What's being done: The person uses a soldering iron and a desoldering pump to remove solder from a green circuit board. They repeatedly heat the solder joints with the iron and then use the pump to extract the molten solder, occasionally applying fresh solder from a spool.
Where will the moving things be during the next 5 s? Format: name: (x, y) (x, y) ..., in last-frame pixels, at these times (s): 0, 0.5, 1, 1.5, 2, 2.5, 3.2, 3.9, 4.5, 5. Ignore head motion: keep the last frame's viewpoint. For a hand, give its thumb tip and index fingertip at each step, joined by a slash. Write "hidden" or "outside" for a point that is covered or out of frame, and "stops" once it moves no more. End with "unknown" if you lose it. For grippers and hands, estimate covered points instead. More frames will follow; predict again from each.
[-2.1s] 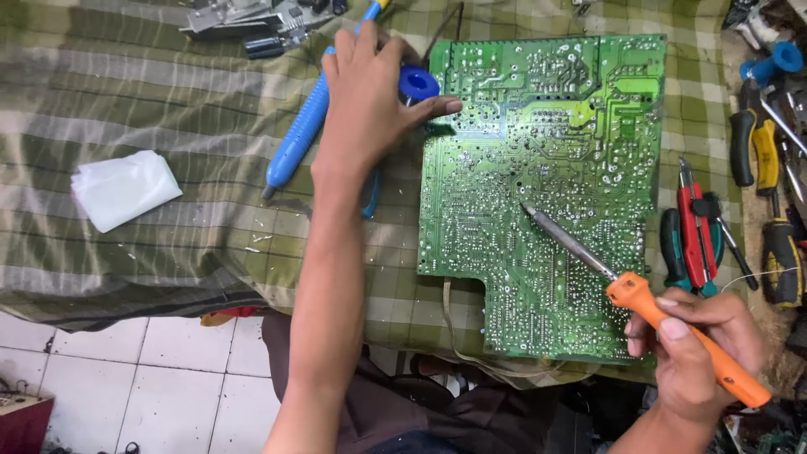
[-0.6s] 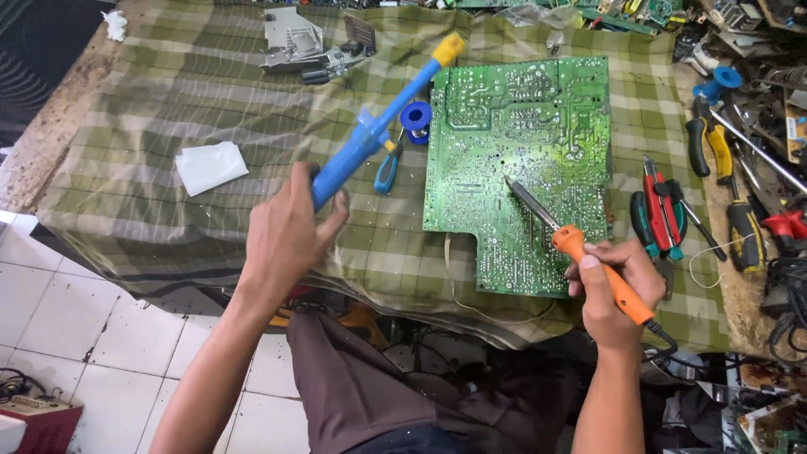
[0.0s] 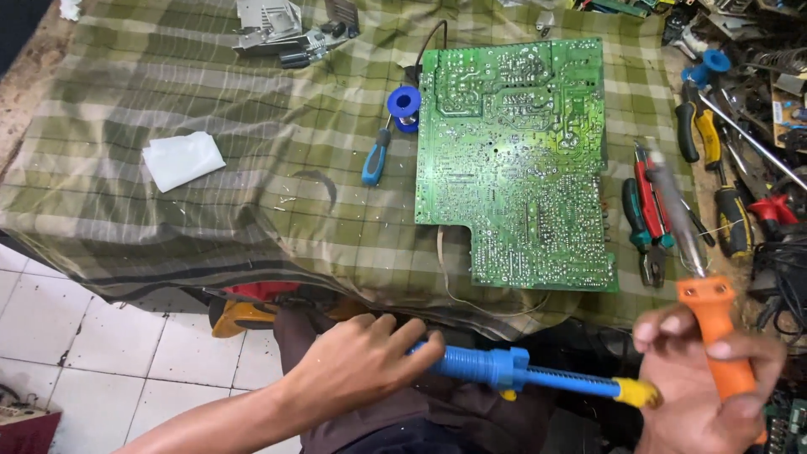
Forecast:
orange-handled soldering iron: (709, 300) (612, 333) (758, 296) (576, 230) (565, 234) (569, 223) (573, 215) (573, 223) (573, 223) (630, 233)
blue and yellow desoldering pump: (469, 366) (470, 388) (474, 101) (451, 13) (426, 8) (438, 18) (441, 29) (441, 29) (446, 35) (442, 22)
left hand: (412, 346)/(428, 341) (450, 363)/(447, 370) (489, 143)/(477, 165) (416, 1)/(475, 41) (389, 0)/(452, 31) (403, 10)/(463, 41) (405, 19)/(464, 48) (403, 24)/(466, 48) (408, 31)/(469, 57) (431, 25)/(462, 61)
right hand: (745, 400)/(711, 349) (625, 417)/(619, 386) (776, 358)/(751, 324) (591, 249)/(595, 247) (580, 247)/(582, 246) (588, 235)/(593, 244) (594, 225)/(603, 239) (594, 237)/(598, 241) (594, 237)/(596, 241) (662, 255)/(667, 247)

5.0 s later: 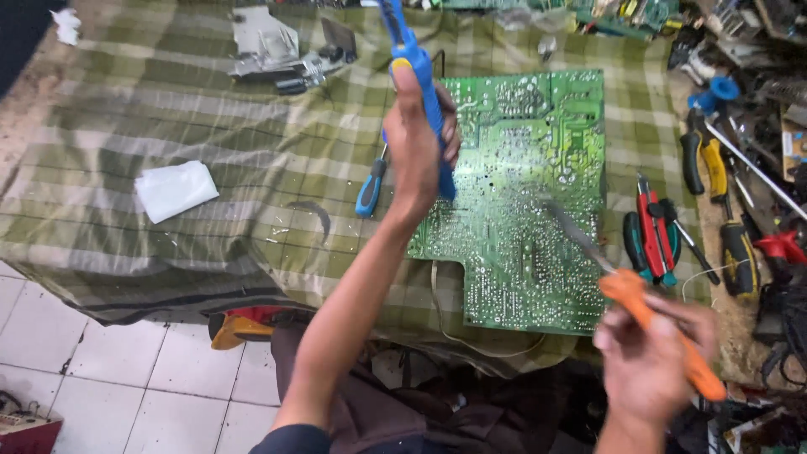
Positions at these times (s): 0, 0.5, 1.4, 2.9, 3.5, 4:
orange-handled soldering iron: (624, 289) (737, 325) (768, 351) (571, 270) (578, 266) (586, 251)
blue and yellow desoldering pump: (422, 88) (444, 401) (462, 263) (414, 71) stops
left hand: (413, 86)/(448, 115) (432, 383)/(424, 386) (472, 294)/(448, 285) (379, 46)/(435, 83) stops
right hand: (657, 315)/(662, 307) (771, 430)/(741, 375) (782, 413)/(752, 373) (590, 281)/(599, 286) (601, 274)/(607, 280) (610, 257)/(612, 272)

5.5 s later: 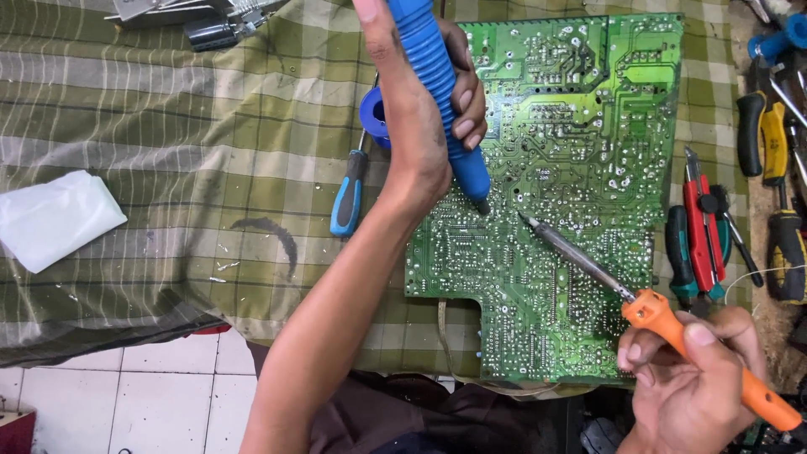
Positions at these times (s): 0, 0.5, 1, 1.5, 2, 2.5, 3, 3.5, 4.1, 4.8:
orange-handled soldering iron: (651, 311) (643, 332) (634, 340) (628, 333) (633, 336) (628, 335) (618, 340) stops
blue and yellow desoldering pump: (430, 63) (428, 64) (429, 61) (446, 59) (447, 56) (454, 55) (458, 58) (443, 59) (440, 68) (427, 70)
left hand: (373, 20)/(464, 68) (372, 25)/(461, 70) (377, 24)/(465, 71) (383, 20)/(479, 69) (380, 18)/(477, 70) (390, 17)/(481, 71) (390, 18)/(485, 70) (377, 31)/(473, 71) (372, 29)/(475, 74) (356, 30)/(458, 80)
right hand: (693, 332)/(690, 347) (681, 359)/(687, 367) (670, 366)/(670, 369) (659, 356)/(667, 374) (667, 367)/(666, 363) (661, 370)/(664, 365) (643, 370)/(627, 355) (639, 368)/(620, 358) (643, 368)/(635, 364) (643, 364)/(627, 365)

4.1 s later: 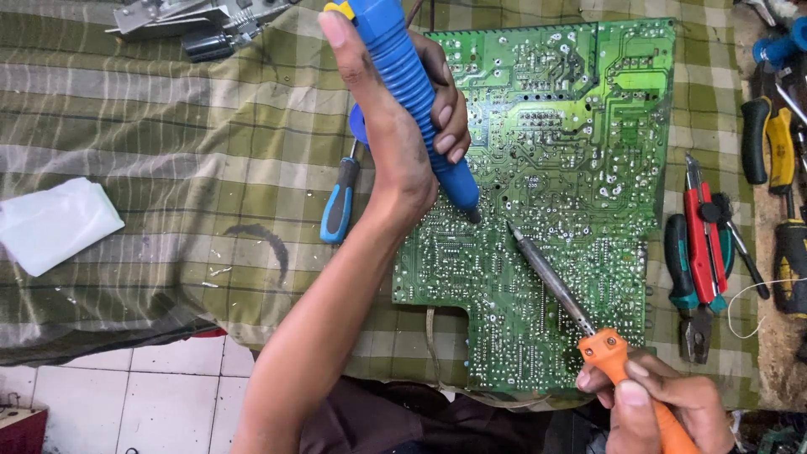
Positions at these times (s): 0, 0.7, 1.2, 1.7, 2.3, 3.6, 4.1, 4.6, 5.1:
orange-handled soldering iron: (607, 352) (607, 350) (616, 353) (592, 364) (596, 359) (597, 361) (601, 357) (591, 354) (590, 355)
blue and yellow desoldering pump: (405, 78) (393, 80) (392, 85) (387, 85) (390, 74) (395, 75) (388, 82) (382, 75) (390, 70)
left hand: (333, 42)/(443, 84) (319, 43)/(428, 90) (317, 42)/(428, 91) (308, 42)/(424, 92) (319, 39)/(430, 84) (319, 42)/(431, 85) (310, 44)/(424, 87) (310, 41)/(422, 85) (316, 40)/(426, 80)
right hand: (634, 382)/(627, 377) (631, 377)/(616, 378) (650, 384)/(656, 385) (617, 395)/(628, 403) (619, 393)/(627, 391) (624, 405)/(635, 382) (628, 389)/(638, 388) (618, 387)/(625, 380) (613, 393)/(632, 379)

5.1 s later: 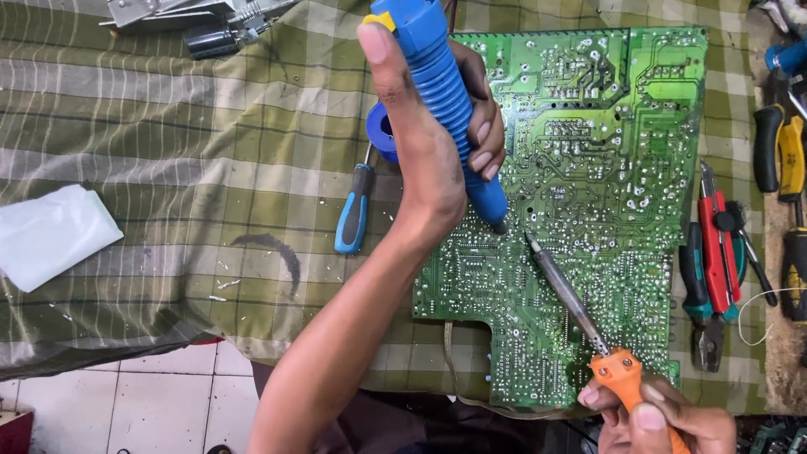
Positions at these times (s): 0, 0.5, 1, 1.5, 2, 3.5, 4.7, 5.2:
orange-handled soldering iron: (618, 372) (616, 373) (612, 372) (615, 377) outside outside (647, 385) (648, 386)
blue and yellow desoldering pump: (443, 88) (444, 100) (446, 104) (458, 117) (411, 179) outside (450, 142) (448, 149)
left hand: (366, 55)/(477, 97) (360, 60)/(481, 101) (353, 76)/(487, 110) (380, 89)/(499, 132) (498, 194)/(474, 204) outside (368, 97)/(478, 144) (365, 102)/(477, 149)
right hand: (644, 412)/(662, 397) (643, 408)/(646, 398) (631, 400)/(620, 390) (639, 414)/(644, 411) outside outside (678, 418)/(688, 417) (676, 416)/(691, 424)

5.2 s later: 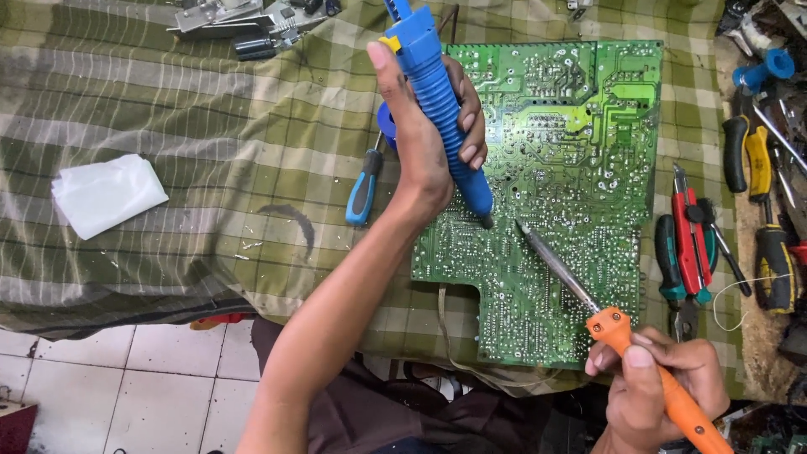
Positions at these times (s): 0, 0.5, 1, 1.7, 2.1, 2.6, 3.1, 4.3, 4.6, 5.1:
orange-handled soldering iron: (612, 328) (604, 331) (607, 338) (617, 353) (625, 360) (629, 359) (631, 367) (623, 334) (611, 325) (613, 325)
blue and yellow desoldering pump: (438, 98) (437, 96) (379, 75) (294, 170) (300, 159) stops
blue solder spool: (387, 124) (387, 124) (387, 124) (387, 124) (387, 124) (387, 124) (378, 127) (481, 178) (487, 198) (488, 195)
left hand: (378, 57)/(460, 102) (377, 63)/(460, 100) (360, 41)/(369, 34) (382, 177)/(352, 168) (377, 183)/(345, 171) (325, 162)/(326, 116) (398, 149)/(388, 102) (498, 209)/(490, 199) (495, 221)/(486, 215) (486, 220)/(488, 206)
right hand: (633, 348)/(648, 359) (622, 349)/(635, 366) (630, 359)/(634, 377) (640, 372)/(641, 387) (647, 380)/(648, 395) (652, 383)/(654, 399) (656, 383)/(656, 400) (647, 356)/(656, 366) (635, 347)/(640, 347) (636, 353)/(650, 346)

